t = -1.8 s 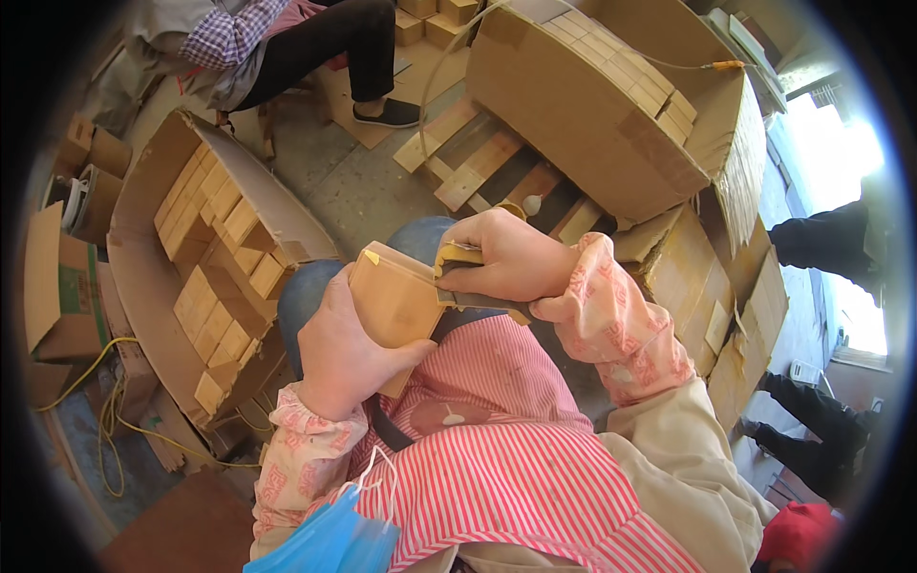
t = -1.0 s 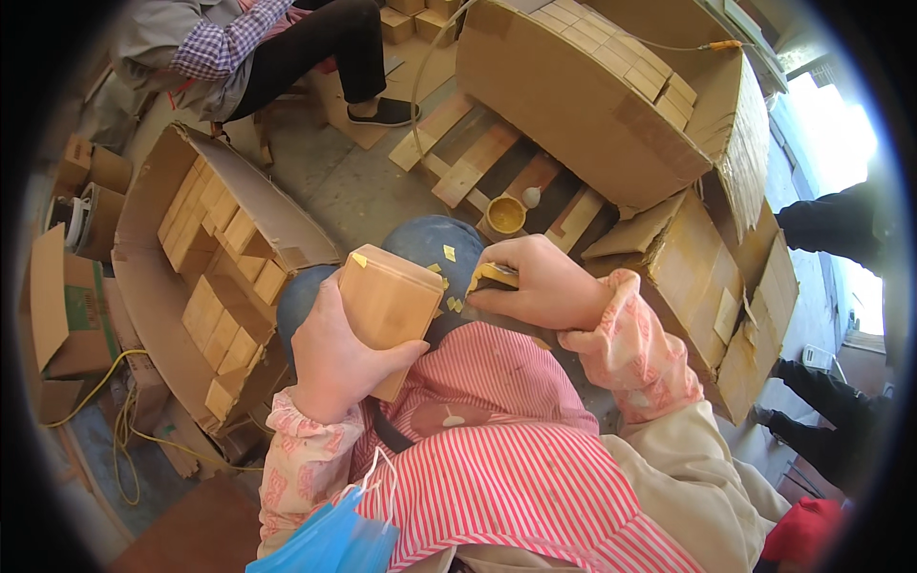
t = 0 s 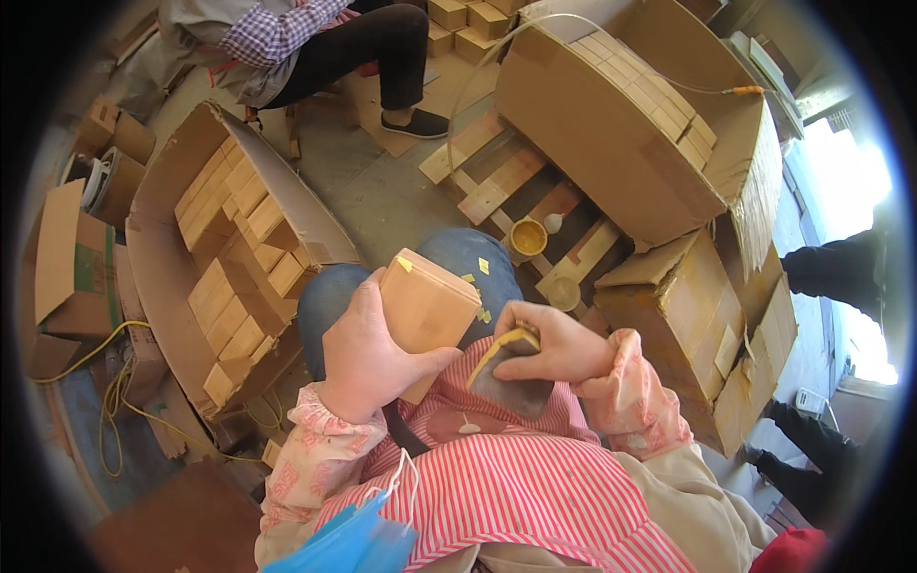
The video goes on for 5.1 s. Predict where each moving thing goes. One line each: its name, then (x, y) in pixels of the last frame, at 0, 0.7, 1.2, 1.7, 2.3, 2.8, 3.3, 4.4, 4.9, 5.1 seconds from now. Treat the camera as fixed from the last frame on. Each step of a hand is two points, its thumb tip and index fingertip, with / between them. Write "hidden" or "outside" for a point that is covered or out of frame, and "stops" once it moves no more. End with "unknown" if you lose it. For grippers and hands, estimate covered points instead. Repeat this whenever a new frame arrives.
wooden box: (426, 315) (418, 327) (421, 329) (422, 325) (403, 309) (405, 292) (404, 285) (410, 294) stops
small white glue bottle: (553, 222) (553, 222) (553, 222) (553, 222) (553, 222) (553, 222) (553, 222) (542, 288) (518, 316) (520, 314)
small knife with wrapped handle: hidden (496, 276) (476, 292) (504, 316) (494, 292) (491, 274) (593, 257) (580, 265) (550, 276) (549, 273)
left hand: (451, 353)/(389, 269) (422, 341)/(397, 263) (431, 349)/(402, 261) (427, 343)/(406, 255) (409, 342)/(427, 240) (401, 320)/(409, 230) (389, 316)/(402, 232) (406, 306)/(426, 244) stops
right hand: (496, 370)/(496, 343) (451, 302)/(455, 279) (438, 296)/(443, 284) (470, 306)/(480, 298) (456, 331)/(448, 240) (450, 310)/(451, 229) (570, 247)/(567, 254) (540, 294)/(534, 274) (513, 317)/(505, 300) (513, 314)/(504, 299)

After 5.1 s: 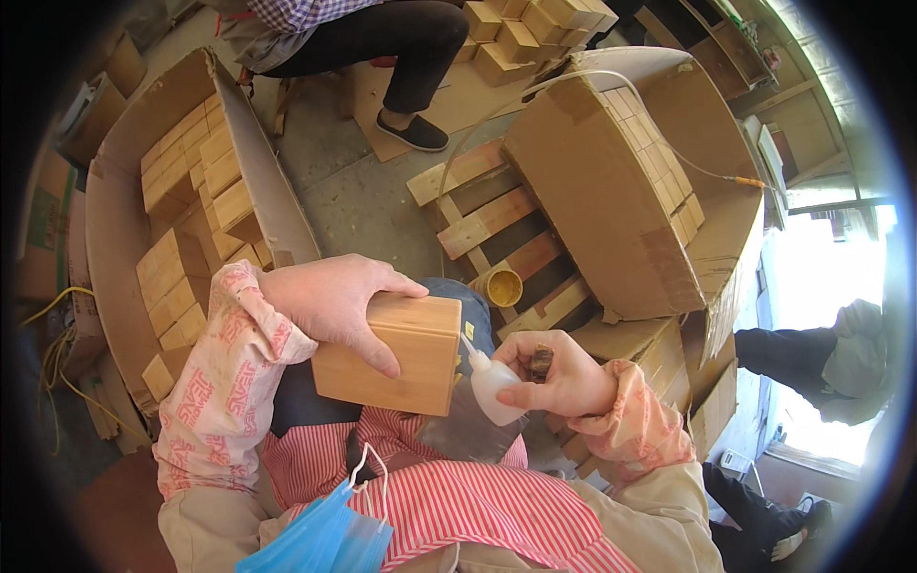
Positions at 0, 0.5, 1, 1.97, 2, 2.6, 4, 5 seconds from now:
small white glue bottle: (497, 388) (498, 391) (499, 393) (499, 396) (499, 396) (499, 396) (544, 274) (529, 267)
small knife with wrapped handle: (540, 362) (539, 362) (540, 361) (539, 363) (539, 363) (539, 363) (560, 278) hidden
right hand: (498, 399)/(488, 376) (497, 400)/(490, 378) (497, 401)/(492, 382) (499, 403)/(492, 383) (499, 403)/(492, 383) (497, 404)/(492, 385) (540, 272)/(550, 270) (457, 331)/(457, 332)

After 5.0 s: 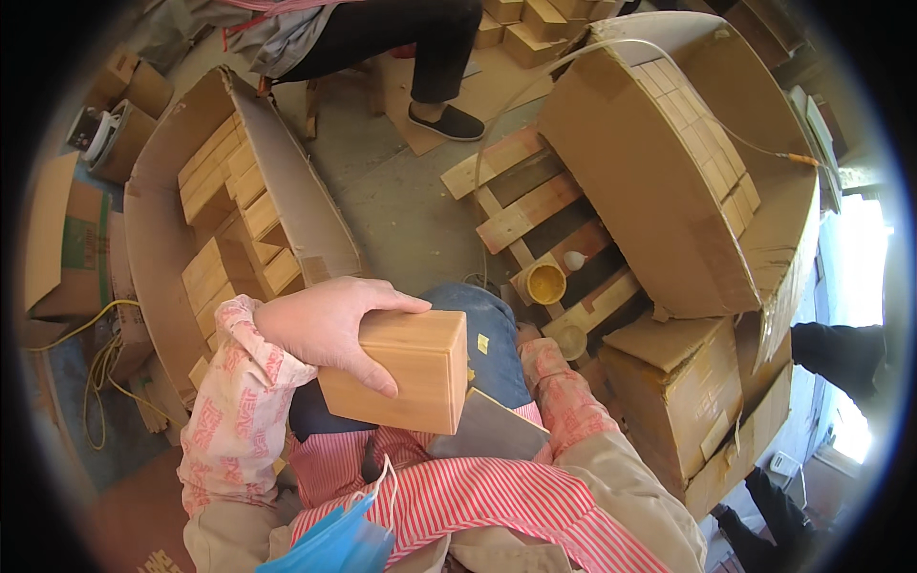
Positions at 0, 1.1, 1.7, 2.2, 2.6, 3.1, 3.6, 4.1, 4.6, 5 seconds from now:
wooden box: (398, 370) (395, 380) (384, 389) (391, 402) stops
gray-brown sanding sheet: hidden hidden (491, 308) (545, 300) (498, 351) (458, 379) (456, 388) (528, 368) (458, 362) (479, 374)
small knife with wrapped handle: hidden hidden hidden hidden hidden (489, 369) (485, 386) (570, 365) (502, 353) (521, 366)
left hand: (386, 393)/(419, 309) (383, 404)/(418, 317) (364, 418)/(399, 330) (395, 429)/(403, 334) (407, 422)/(411, 335) (404, 420)/(406, 333) (405, 419)/(416, 315) (403, 421)/(411, 313) (406, 428)/(418, 324) (402, 423)/(412, 315)
right hand: (507, 324)/(507, 325) (501, 320)/(506, 319) (490, 335)/(496, 321) (535, 308)/(535, 302) (495, 385)/(492, 367) (476, 400)/(488, 380) (471, 407)/(486, 385) (511, 399)/(517, 373) (455, 402)/(465, 356) (468, 407)/(480, 353)

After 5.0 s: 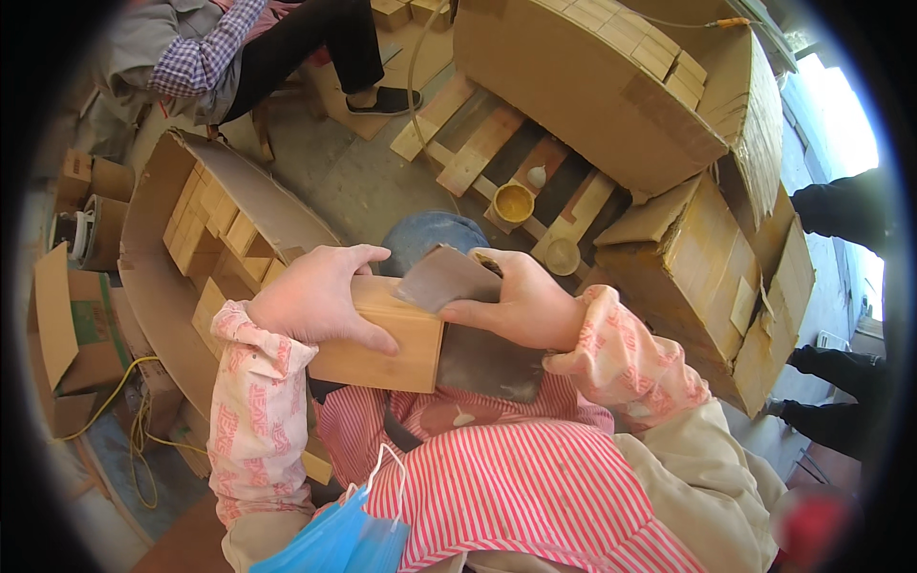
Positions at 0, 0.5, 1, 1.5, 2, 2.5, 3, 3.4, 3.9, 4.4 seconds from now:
wooden box: (378, 335) (376, 313) (378, 323) stops
gray-brown sanding sheet: (447, 281) (483, 231) (413, 269) (438, 240) (449, 218) (406, 265) (402, 269) (410, 250) (448, 222) (450, 217)
small knife with wrapped handle: (486, 261) (535, 229) (449, 237) (486, 232) (498, 216) (437, 232) (426, 231) (448, 216) (494, 216) (501, 200)
left hand: (388, 350)/(378, 255) (377, 333)/(366, 248) (388, 340)/(381, 262) (380, 338)/(365, 252) (380, 341)/(365, 254) (390, 346)/(384, 261) (389, 341)/(374, 247) (385, 348)/(379, 249) (378, 340)/(359, 248) (381, 342)/(361, 248)
right hand: (440, 311)/(448, 266) (474, 270)/(477, 261) (438, 289)/(453, 264) (423, 277)/(435, 279) (424, 256)/(441, 269) (437, 288)/(449, 263) (442, 286)/(455, 260) (428, 285)/(448, 263) (432, 264)/(442, 253) (442, 257)/(450, 237)

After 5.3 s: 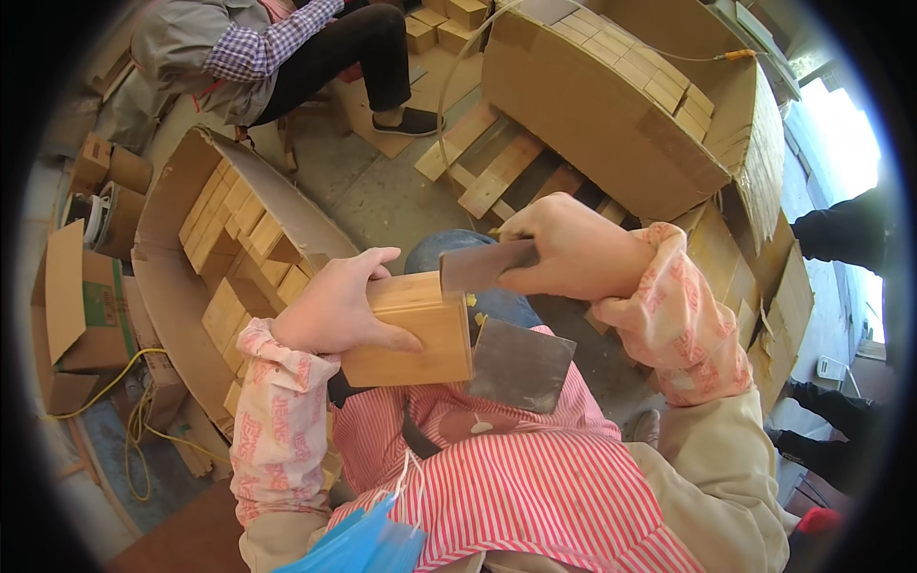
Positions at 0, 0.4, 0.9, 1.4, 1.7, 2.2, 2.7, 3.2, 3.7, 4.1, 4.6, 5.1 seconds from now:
wooden box: (408, 331) (411, 335) (408, 336) (407, 314) (427, 328) (392, 309) (392, 310) (390, 313) (396, 320) stops
gray-brown sanding sheet: (487, 265) (445, 272) (458, 267) (550, 87) (268, 64) (524, 235) (468, 244) (465, 256) (419, 248) (412, 254) (434, 253) (558, 295)
small knife with wrapped handle: (500, 232) (471, 235) (485, 228) (626, 97) hidden hidden hidden hidden hidden hidden hidden hidden
left hand: (413, 351)/(390, 256) (415, 350)/(403, 263) (415, 351)/(403, 272) (420, 367)/(372, 265) (431, 348)/(418, 274) (391, 313)/(391, 257) (390, 313)/(392, 259) (389, 317)/(394, 261) (397, 325)/(391, 263) (394, 327)/(381, 248) (395, 342)/(374, 257) (375, 373)/(358, 254)
right hand: (504, 282)/(514, 262) (451, 304)/(480, 281) (469, 298)/(482, 268) (519, 91)/(512, 91) (274, 91)/(315, 69) (500, 252)/(498, 244) (441, 268)/(445, 252) (441, 263)/(445, 250) (447, 268)/(451, 244) (434, 271)/(444, 254) (457, 279)/(458, 249) (563, 313)/(572, 304)

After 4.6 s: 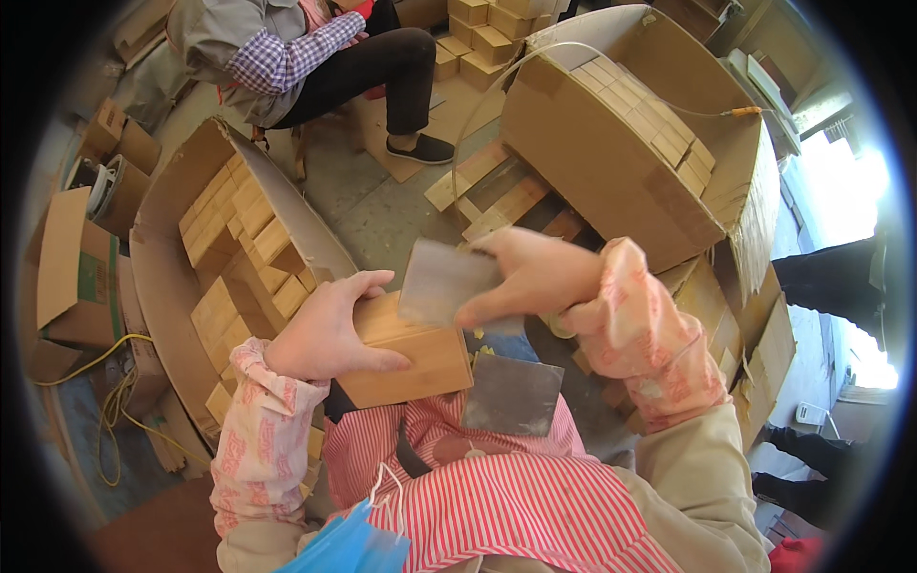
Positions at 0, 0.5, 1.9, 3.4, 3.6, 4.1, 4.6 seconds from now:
wooden box: (405, 350) (407, 347) (421, 316) (435, 345) (434, 345) (433, 347) (425, 346)
dark metal scraper with yellow edge: (512, 395) (512, 395) (512, 395) (512, 395) (512, 395) (508, 401) (545, 370)
gray-brown sanding sheet: (449, 285) (551, 334) hidden hidden hidden hidden hidden
small knife with wrapped handle: hidden hidden (492, 317) (556, 306) (546, 330) (565, 334) (583, 338)
left hand: (402, 365)/(385, 281) (387, 393)/(376, 277) (376, 316)/(369, 265) (445, 376)/(451, 285) (444, 376)/(451, 285) (440, 381)/(449, 287) (436, 366)/(442, 288)
right hand: (470, 312)/(470, 283) (555, 351)/(563, 344) (450, 360)/(433, 249) (515, 327)/(514, 317) (511, 348)/(515, 337) (505, 394)/(515, 365) (551, 363)/(562, 347)

